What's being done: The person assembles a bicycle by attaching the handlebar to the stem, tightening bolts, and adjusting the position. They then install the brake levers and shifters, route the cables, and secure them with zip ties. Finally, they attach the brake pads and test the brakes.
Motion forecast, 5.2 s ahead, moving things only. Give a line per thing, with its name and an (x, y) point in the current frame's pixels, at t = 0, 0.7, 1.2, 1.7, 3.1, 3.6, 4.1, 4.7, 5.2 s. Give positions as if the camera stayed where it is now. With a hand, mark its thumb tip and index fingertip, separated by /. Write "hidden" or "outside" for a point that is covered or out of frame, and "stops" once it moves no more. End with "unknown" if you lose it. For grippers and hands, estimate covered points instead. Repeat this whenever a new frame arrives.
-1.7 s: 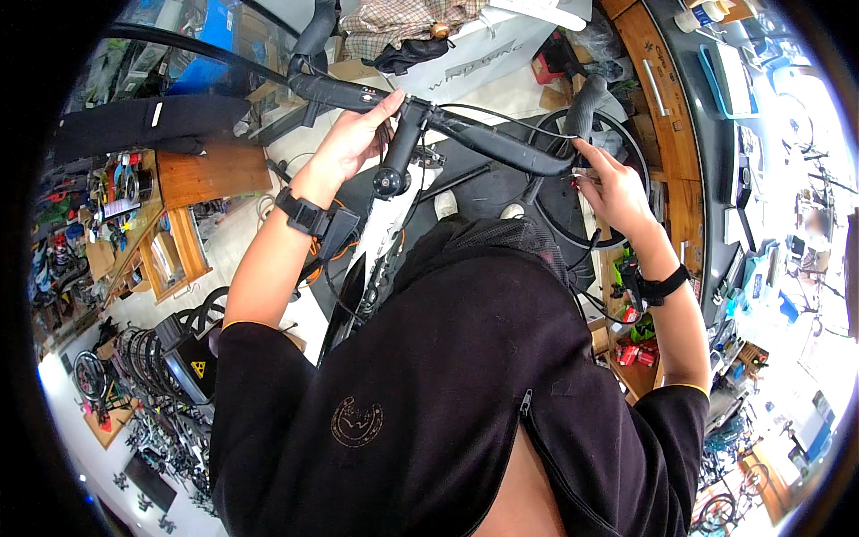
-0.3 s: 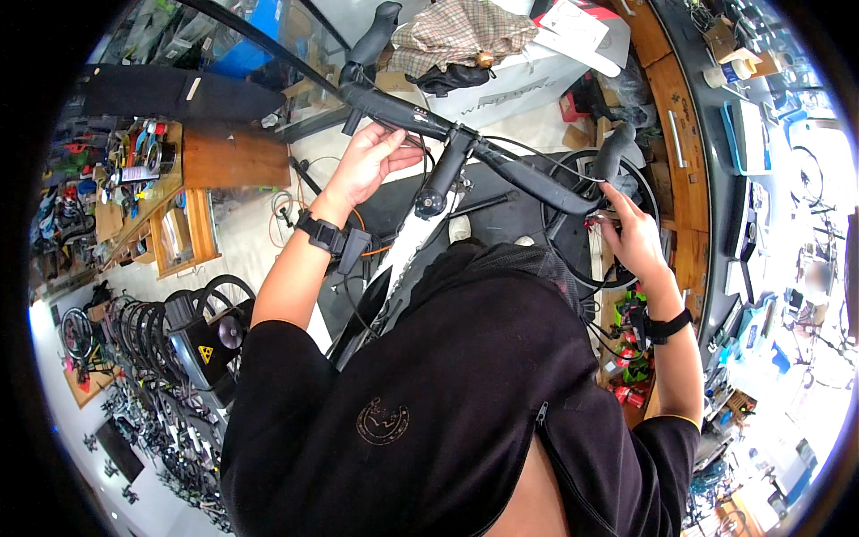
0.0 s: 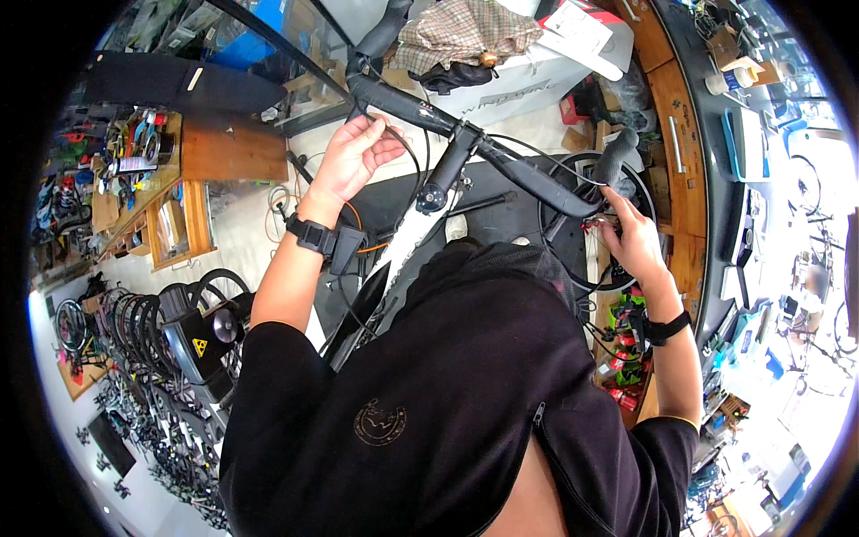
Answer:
small silver hex key: (604, 219) (603, 224) (602, 221) (603, 219) (612, 224) (612, 219) (611, 211) (617, 201) (616, 201)
black cable housing: (408, 148) (409, 137) (419, 138) (429, 140) (404, 131) (409, 150) (384, 138) stops
left hand: (377, 122)/(389, 121) (419, 142)/(427, 134) (442, 144)/(443, 143) (405, 114)/(415, 92) (366, 85)/(392, 87) (397, 99)/(394, 97) (435, 143)/(439, 138) (428, 181)/(431, 178) (444, 165)/(440, 160)
right hand: (607, 222)/(606, 187) (606, 229)/(606, 193) (601, 227)/(605, 191) (605, 224)/(606, 189) (600, 230)/(615, 205) (601, 227)/(616, 203) (595, 223)/(613, 195) (595, 215)/(614, 184) (600, 215)/(617, 185)

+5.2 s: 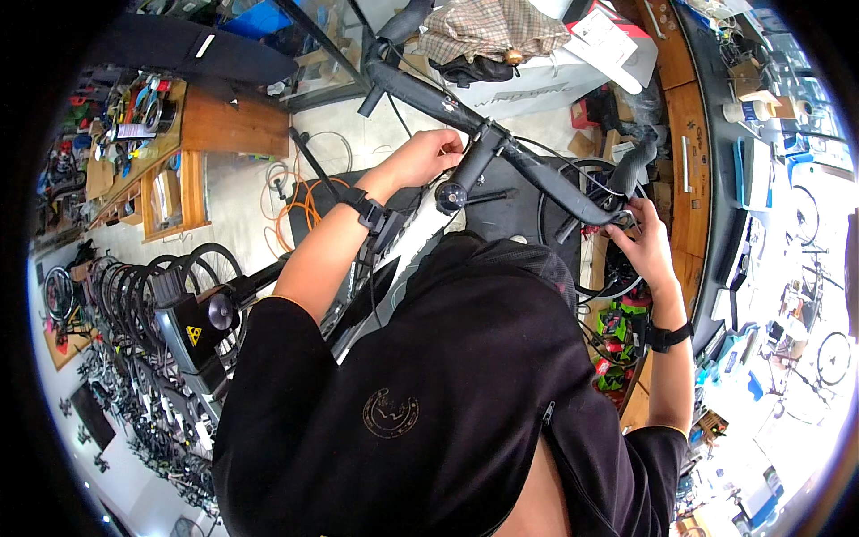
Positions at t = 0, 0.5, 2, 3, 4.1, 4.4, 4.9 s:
small silver hex key: (627, 216) (630, 218) (637, 221) (642, 199) (633, 230) (637, 218) (631, 192)
black cable housing: (404, 125) (415, 145) hidden (411, 161) (402, 151) (409, 147) (432, 147)
left hand: (460, 160)/(456, 155) (417, 134)/(412, 133) (463, 134)/(475, 134) (418, 158)/(416, 152) (400, 124)/(403, 134) (411, 130)/(413, 139) (433, 138)/(443, 148)
right hand: (610, 228)/(629, 201) (613, 229)/(636, 205) (620, 228)/(631, 213) (631, 204)/(631, 194) (615, 239)/(629, 218) (613, 226)/(629, 206) (607, 202)/(625, 177)

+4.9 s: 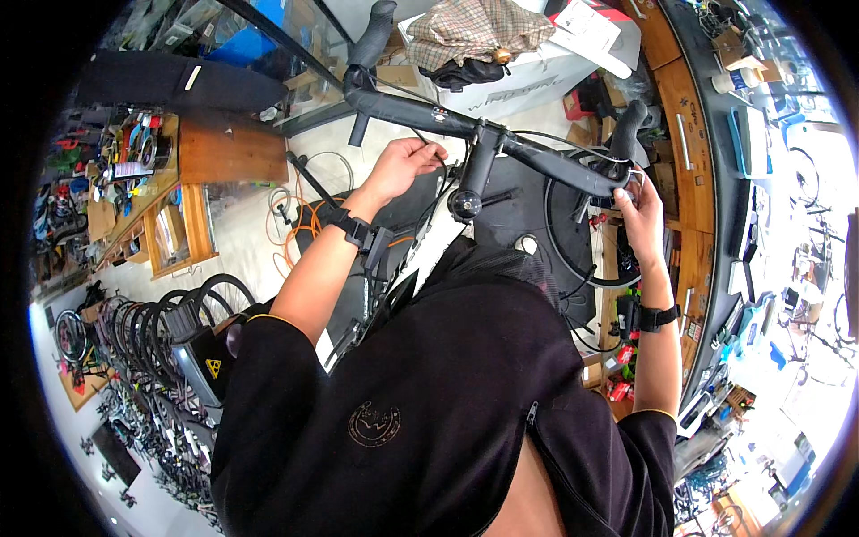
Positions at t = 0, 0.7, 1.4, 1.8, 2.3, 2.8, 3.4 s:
black drop handlebar with stem and levers: (489, 136) (483, 133) (487, 136) (479, 131) (513, 184) (502, 158) (473, 109)
small silver hex key: (636, 176) (632, 171) (656, 259) (640, 318) (620, 354) (620, 354) (643, 329)
black cable housing: (435, 154) (456, 152) hidden hidden hidden hidden hidden
left hand: (434, 146)/(445, 154) (433, 104)/(447, 126) (445, 105)/(447, 120) (459, 93)/(454, 105) (524, 130)/(512, 134) (502, 110)/(492, 116) (431, 89)/(431, 93)
right hand: (614, 189)/(628, 162) (611, 184)/(630, 158) (644, 263)/(644, 255) (633, 321)/(632, 313) (617, 355)/(612, 349) (616, 354)/(611, 350) (638, 330)/(633, 327)

